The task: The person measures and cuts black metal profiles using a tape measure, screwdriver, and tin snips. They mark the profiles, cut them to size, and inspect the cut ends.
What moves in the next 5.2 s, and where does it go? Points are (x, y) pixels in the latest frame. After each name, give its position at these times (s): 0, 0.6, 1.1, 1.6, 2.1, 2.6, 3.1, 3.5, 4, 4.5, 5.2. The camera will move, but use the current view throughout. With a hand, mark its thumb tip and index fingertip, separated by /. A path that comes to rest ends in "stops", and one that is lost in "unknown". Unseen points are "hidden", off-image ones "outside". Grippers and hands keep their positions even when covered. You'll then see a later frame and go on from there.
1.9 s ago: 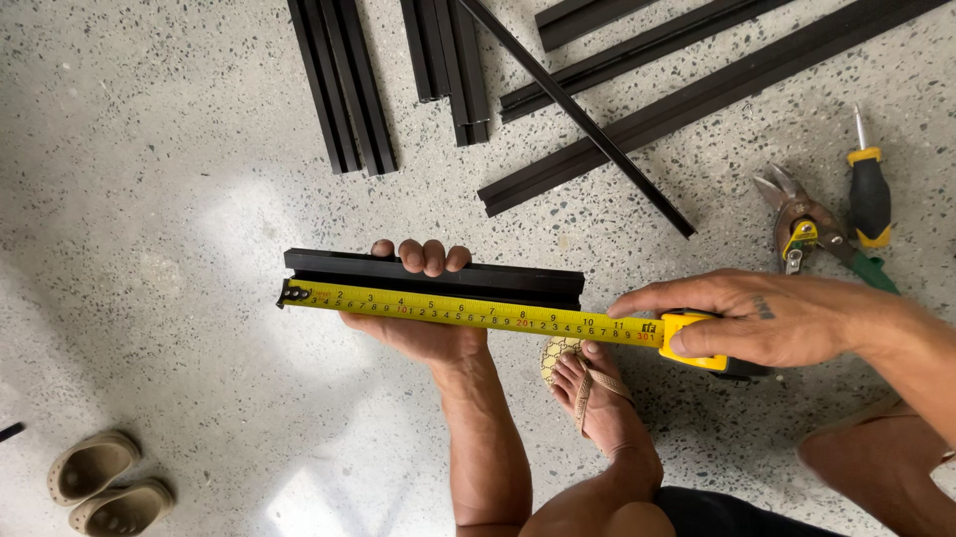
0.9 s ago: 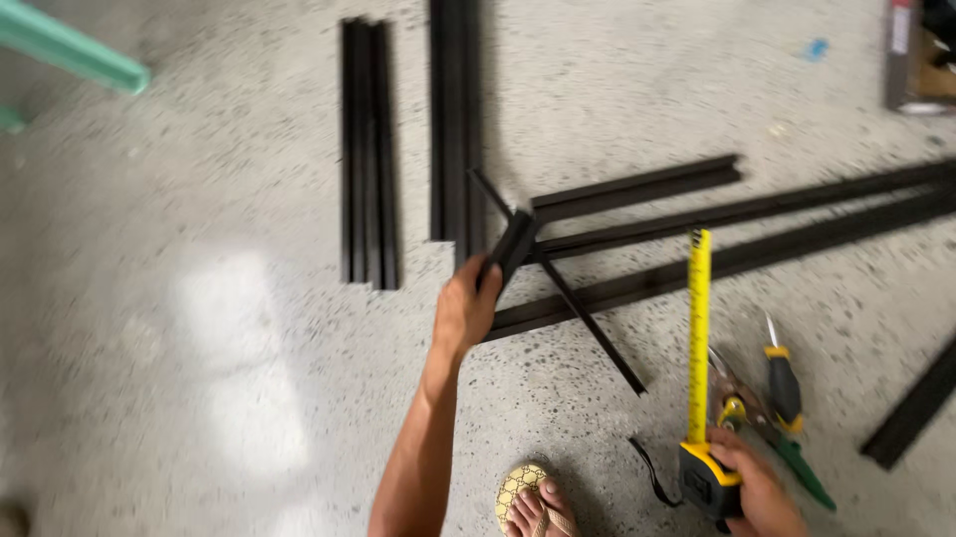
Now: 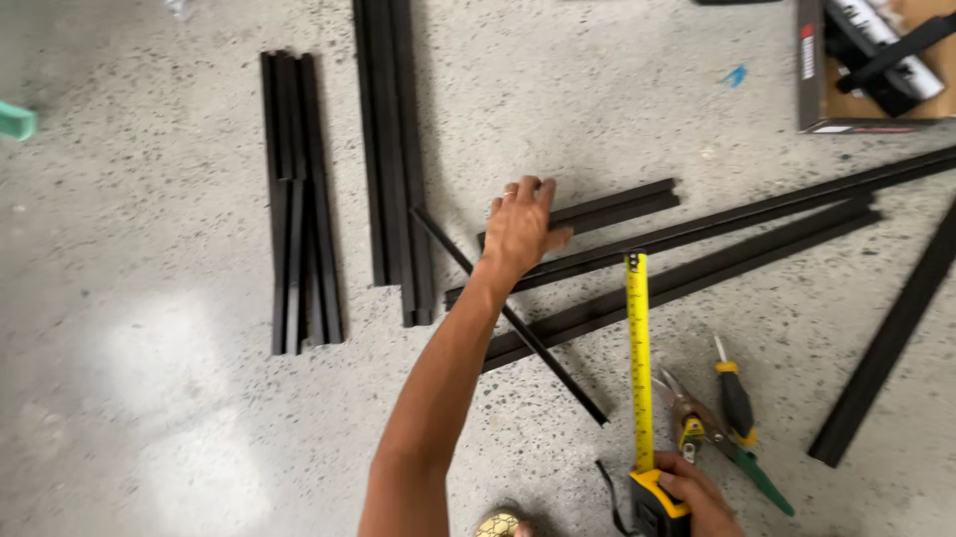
yellow and black tape measure: (657, 504) (656, 484) (606, 503) (590, 517) outside outside outside outside outside (646, 526) (662, 491)
short black metal profile: (583, 216) (509, 249) (500, 353) (504, 374) (451, 368) (440, 377) (429, 381) (435, 389) (443, 388) (470, 380) (480, 367)
left hand: (573, 228)/(555, 171) (544, 270)/(527, 247) (472, 356)/(520, 336) (464, 371)/(524, 343) (397, 376)/(455, 337) (386, 389)/(442, 345) (375, 395)/(434, 353) (384, 401)/(441, 356) (393, 399)/(451, 357) (425, 381)/(474, 347) (498, 392)/(476, 357)
right hand: (657, 461)/(636, 448) (663, 452)/(644, 437) (597, 475)/(580, 467) (578, 484)/(565, 477) (613, 527)/(597, 509) outside/(594, 515) outside/(582, 489) (607, 535)/(573, 486) (607, 530)/(576, 483) (642, 499)/(615, 474) (672, 455)/(642, 437)

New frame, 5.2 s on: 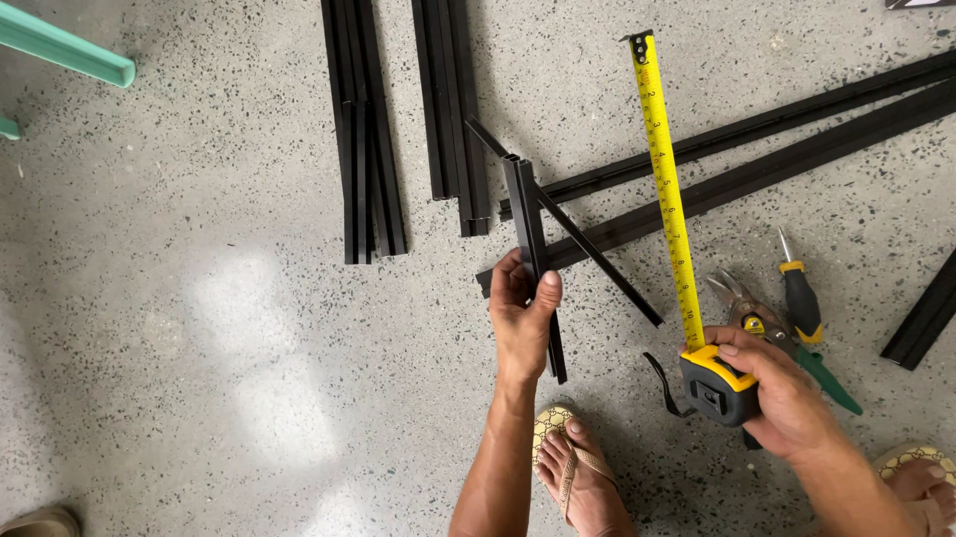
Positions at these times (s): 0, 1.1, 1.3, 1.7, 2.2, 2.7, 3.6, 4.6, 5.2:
yellow and black tape measure: (719, 386) (715, 392) (709, 392) (698, 395) (669, 438) (673, 429) (704, 440) (709, 395) (661, 418)
short black metal profile: (535, 265) (521, 290) (515, 291) (506, 278) (507, 281) (528, 319) (510, 307) (535, 322) (515, 309)
short thin black strip: hidden hidden hidden hidden hidden hidden (553, 430) (543, 389) (543, 389)
left hand: (555, 276)/(532, 253) (489, 263)/(512, 261) (479, 265)/(513, 259) (480, 267)/(509, 240) (547, 287)/(536, 302) (537, 339)/(520, 348) (531, 309)/(528, 305) (550, 333)/(549, 322) (534, 303)/(532, 302)
right hand: (731, 350)/(699, 338) (723, 359)/(697, 345) (717, 362)/(691, 348) (700, 364)/(681, 354) (643, 421)/(642, 412) (649, 440)/(651, 423) (671, 434)/(671, 424) (689, 384)/(682, 371) (635, 434)/(642, 401)

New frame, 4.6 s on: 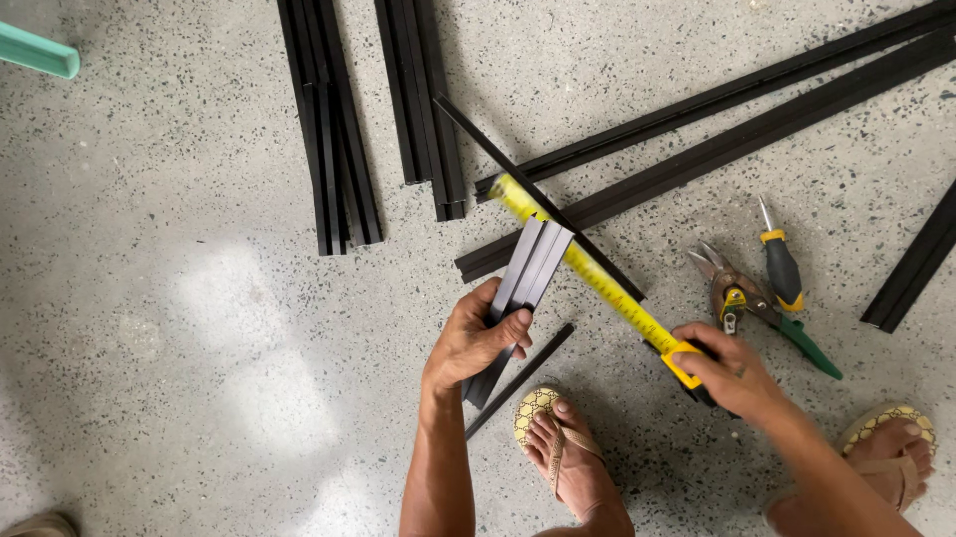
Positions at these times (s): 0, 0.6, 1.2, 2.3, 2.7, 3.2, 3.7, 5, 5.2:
yellow and black tape measure: (692, 368) (644, 394) (655, 410) stops
short black metal profile: (514, 306) (491, 295) (512, 292) (517, 302) (518, 307) (524, 309) (519, 311) (483, 262) (486, 264)
green-handled tin snips: (742, 301) (742, 301) (742, 301) (698, 311) (691, 312) (690, 321) (687, 320) (657, 338) (656, 340)
left hand: (529, 317)/(528, 305) (511, 287)/(510, 285) (531, 284)/(532, 279) (551, 297)/(519, 310) (552, 300)/(522, 313) (554, 320)/(529, 331) (554, 309)/(525, 321) (447, 270)/(456, 268) (448, 272)/(455, 267)
right hand: (672, 358)/(666, 345) (621, 410)/(627, 377) (712, 387)/(832, 323) (725, 403)/(736, 304) (723, 408)/(726, 312) (741, 421)/(723, 315) (735, 417)/(720, 318) (677, 432)/(681, 355) (671, 429)/(682, 352)

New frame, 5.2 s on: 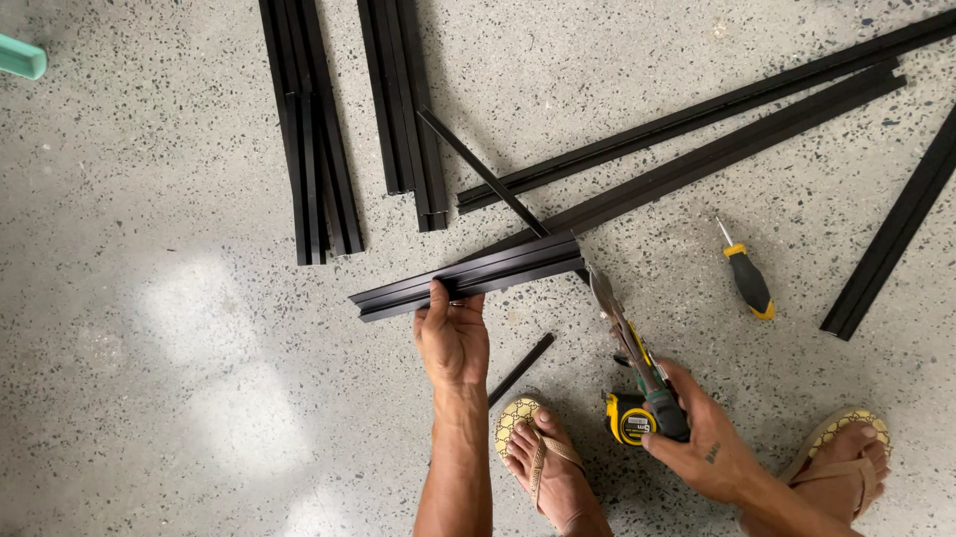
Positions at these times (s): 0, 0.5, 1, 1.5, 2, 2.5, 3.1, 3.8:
yellow and black tape measure: (632, 419) (632, 419) (632, 419) (632, 419) (632, 424) (698, 345) (711, 329) (607, 402)
short black metal profile: (468, 276) (452, 287) (467, 284) (481, 297) (479, 305) (600, 340) (606, 252) (629, 275)
green-handled tin snips: (633, 351) (630, 351) (652, 329) (707, 304) (768, 273) stops
black and yellow screwdriver: (745, 270) (745, 270) (745, 270) (745, 270) (745, 270) (745, 270) (745, 270) (876, 156)
left hand: (431, 284)/(438, 279) (430, 294)/(420, 286) (439, 295)/(431, 288) (447, 298)/(450, 286) (447, 294)/(442, 269) (613, 321)/(602, 305) (621, 245)/(605, 210) (622, 385)/(616, 360)
right hand: (649, 437)/(657, 362) (649, 446)/(648, 378) (646, 409)/(656, 366) (694, 357)/(755, 295) (627, 453)/(602, 389) (709, 321)/(690, 301) (701, 289)/(710, 274) (817, 167)/(892, 101)

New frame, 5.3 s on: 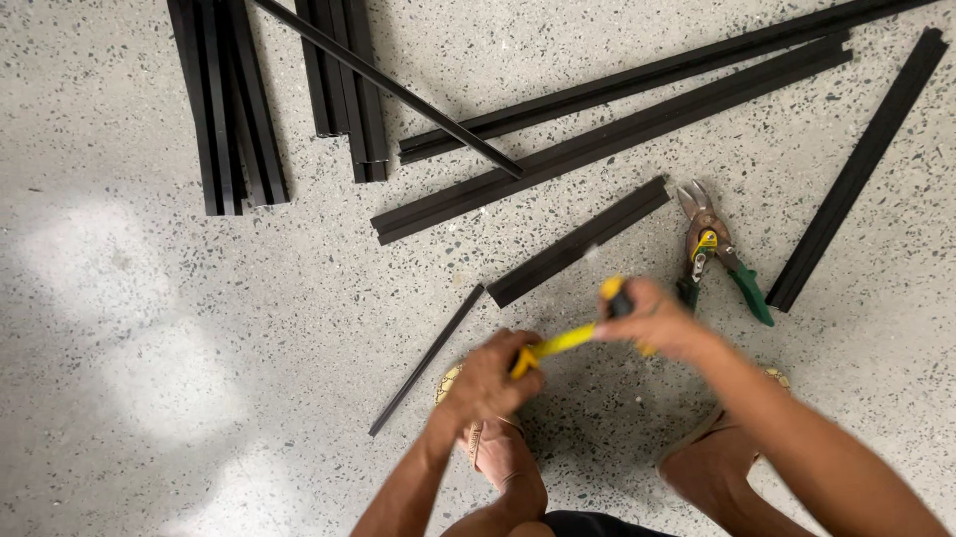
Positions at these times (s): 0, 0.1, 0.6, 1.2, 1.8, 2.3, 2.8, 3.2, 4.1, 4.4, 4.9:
yellow and black tape measure: (518, 362) (480, 344) (456, 312) (468, 299) stops
short thin black strip: (427, 359) (419, 368) (369, 372) stops
black and yellow screwdriver: (620, 304) (685, 246) (698, 176) (647, 253) (658, 292) (557, 313) (480, 320) (459, 313) (458, 308) (454, 311) (449, 307)
left hand: (537, 379)/(537, 352) (504, 348)/(504, 331) (472, 298)/(465, 302) (479, 286)/(476, 291) (479, 288)/(479, 282) (479, 289)/(482, 286) (477, 297)/(485, 288) (477, 301)/(485, 292) stops
right hand: (583, 332)/(587, 302) (637, 265)/(644, 240) (626, 173)/(651, 146) (627, 250)/(652, 203) (594, 266)/(591, 296) (515, 291)/(526, 289) (492, 292)/(498, 285) (484, 289)/(488, 285) (483, 288)/(486, 287) (485, 289)/(488, 289) (483, 285)/(493, 281)

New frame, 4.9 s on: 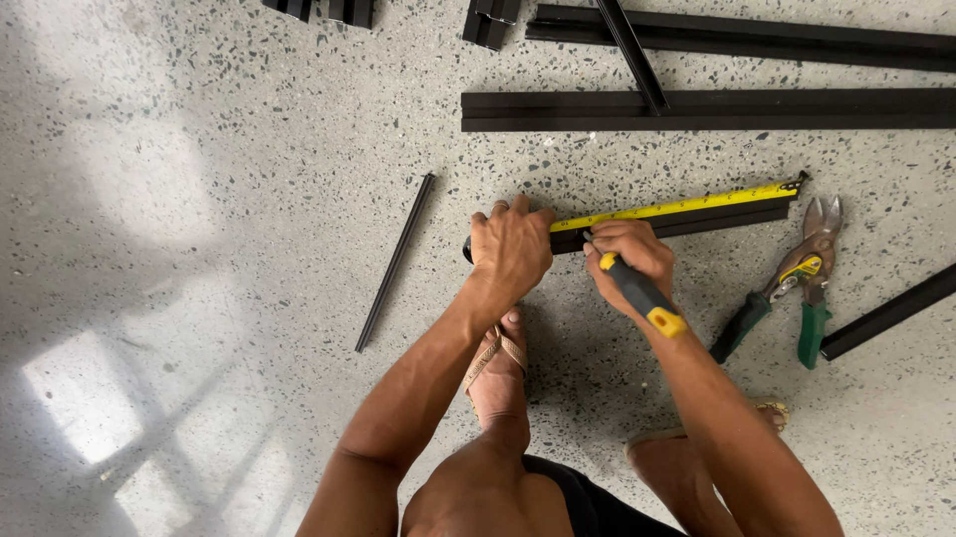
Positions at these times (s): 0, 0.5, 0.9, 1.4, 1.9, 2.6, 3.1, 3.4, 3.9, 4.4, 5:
yellow and black tape measure: (524, 233) (522, 254) (523, 257) (528, 254) (526, 253) (558, 206) stops
black and yellow screwdriver: (633, 286) (632, 332) (617, 324) (627, 320) (645, 316) (649, 278) (647, 272) (642, 274) (640, 274) (664, 275) (656, 281)
left hand: (541, 235)/(545, 230) (533, 255)/(539, 249) (533, 255)/(545, 243) (539, 248)/(538, 234) (537, 253)/(539, 236) (582, 216)/(579, 179) (571, 216)/(573, 184) (572, 217)/(571, 182) stops
right hand: (568, 226)/(585, 227) (571, 272)/(587, 273) (566, 256)/(577, 262) (571, 251)/(586, 256) (583, 250)/(600, 255) (597, 199)/(618, 201) (593, 194)/(611, 194) (592, 192)/(604, 196) (590, 194)/(601, 197) (598, 199)/(617, 200) (601, 199)/(617, 204)

